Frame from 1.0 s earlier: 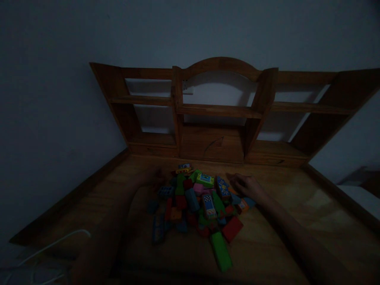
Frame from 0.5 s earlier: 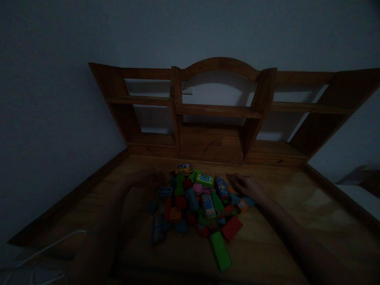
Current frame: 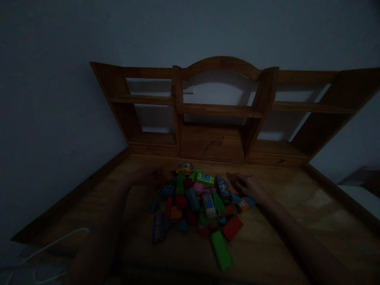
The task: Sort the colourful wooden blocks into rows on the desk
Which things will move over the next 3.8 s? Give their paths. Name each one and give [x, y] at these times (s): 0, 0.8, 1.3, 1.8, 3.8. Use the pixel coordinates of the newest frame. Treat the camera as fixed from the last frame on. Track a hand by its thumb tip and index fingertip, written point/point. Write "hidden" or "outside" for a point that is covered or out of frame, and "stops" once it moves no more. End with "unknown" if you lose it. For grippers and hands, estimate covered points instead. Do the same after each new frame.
left hand: [162, 183]/[163, 179] [167, 182]/[174, 176] [170, 182]/[171, 181] [170, 170]/[171, 167] unknown

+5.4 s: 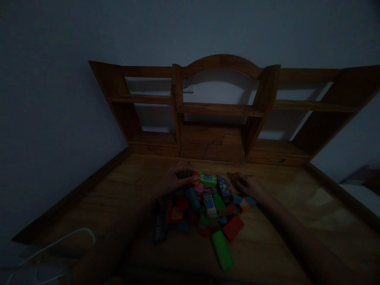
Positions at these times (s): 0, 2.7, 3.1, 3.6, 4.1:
left hand: [197, 179]/[198, 173] [188, 171]/[195, 167] stops

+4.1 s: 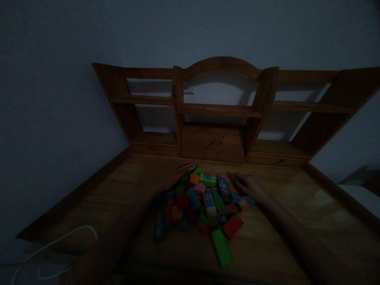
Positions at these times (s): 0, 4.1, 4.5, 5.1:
blue checkered block: [210, 203] [218, 208] stops
left hand: [186, 171]/[194, 166] [182, 205]/[185, 197] [185, 206]/[187, 199] [187, 242]/[195, 240]
right hand: [235, 181]/[232, 182] [235, 223]/[239, 200] unknown

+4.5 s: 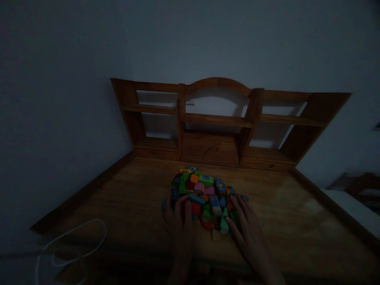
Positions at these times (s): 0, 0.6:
left hand: [186, 203]/[187, 198] [187, 233]/[194, 233]

